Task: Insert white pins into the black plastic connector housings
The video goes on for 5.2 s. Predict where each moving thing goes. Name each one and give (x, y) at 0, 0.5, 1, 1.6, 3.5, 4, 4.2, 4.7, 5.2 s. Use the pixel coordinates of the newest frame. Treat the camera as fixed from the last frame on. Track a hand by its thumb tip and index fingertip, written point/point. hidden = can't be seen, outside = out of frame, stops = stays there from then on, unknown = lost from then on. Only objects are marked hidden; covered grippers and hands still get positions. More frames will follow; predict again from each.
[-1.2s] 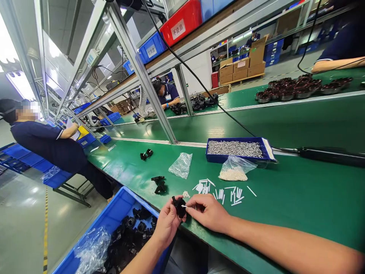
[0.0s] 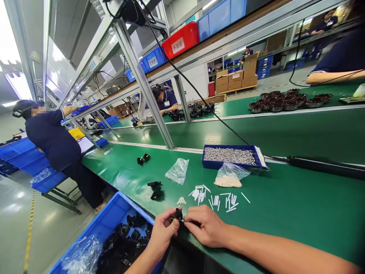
black plastic connector housing: (179, 215) (179, 218) (179, 217) (174, 220) (143, 161) (147, 166) stops
left hand: (179, 220)/(182, 210) (181, 223)/(184, 212) (180, 220)/(183, 212) (172, 210)/(177, 221) (132, 165)/(132, 163) (173, 208)/(177, 204) (177, 212)/(182, 206) (179, 218)/(181, 216) (175, 211)/(178, 214)
right hand: (189, 225)/(194, 230) (189, 227)/(193, 232) (186, 224)/(190, 233) (183, 224)/(184, 230) unknown

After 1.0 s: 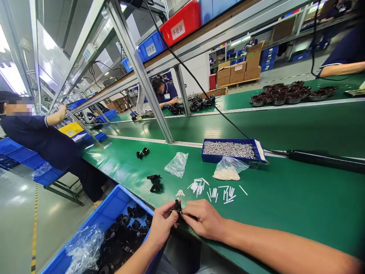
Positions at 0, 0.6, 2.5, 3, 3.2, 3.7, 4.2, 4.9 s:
black plastic connector housing: (178, 209) (173, 212) (142, 155) (146, 160) stops
left hand: (178, 211)/(182, 204) (171, 202)/(176, 212) (131, 159)/(131, 157) (172, 200)/(176, 196) (176, 204)/(180, 198) (177, 210)/(180, 207) (174, 203)/(177, 206) (176, 203)/(178, 204)

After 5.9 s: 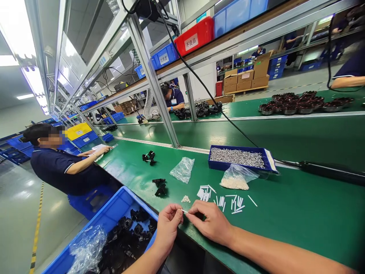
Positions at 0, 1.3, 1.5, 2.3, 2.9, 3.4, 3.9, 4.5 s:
black plastic connector housing: (161, 192) (164, 199) (166, 207) (180, 207) (182, 209) (180, 214) (178, 213) (182, 208)
white pin: (185, 212) (186, 210) (186, 209) (187, 205) (186, 209) stops
left hand: (183, 210)/(182, 210) (170, 202)/(168, 204) (175, 206)/(167, 194) (174, 205)/(178, 198) (179, 211)/(180, 200) (185, 224)/(183, 209) (181, 216)/(181, 204) (179, 211)/(180, 201)

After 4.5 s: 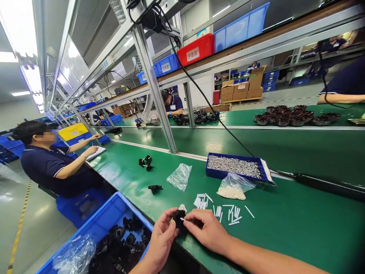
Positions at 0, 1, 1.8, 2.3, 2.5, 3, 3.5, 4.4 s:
black plastic connector housing: (179, 219) (184, 225) (152, 170) stops
left hand: (175, 221)/(176, 210) (184, 236)/(183, 222) (143, 183)/(140, 181) (177, 213)/(180, 209) (178, 215)/(182, 212) (176, 217)/(179, 219) (181, 218)/(180, 219) (182, 219)/(182, 216)
right hand: (185, 223)/(184, 225) (190, 230)/(192, 237) (187, 241)/(184, 243) unknown

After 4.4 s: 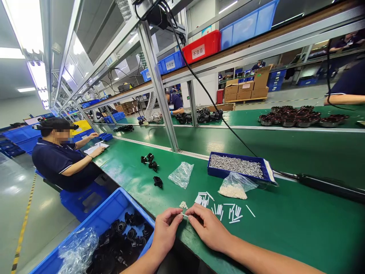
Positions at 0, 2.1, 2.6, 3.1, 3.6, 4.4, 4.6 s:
black plastic connector housing: (158, 182) (172, 212) (180, 210) (182, 210) (184, 212) (180, 211) (151, 177)
left hand: (183, 215)/(183, 212) (176, 211)/(178, 203) (174, 212)/(177, 203) (176, 214)/(178, 203) (180, 220)/(179, 205) (174, 211)/(173, 200) (160, 200)/(153, 188)

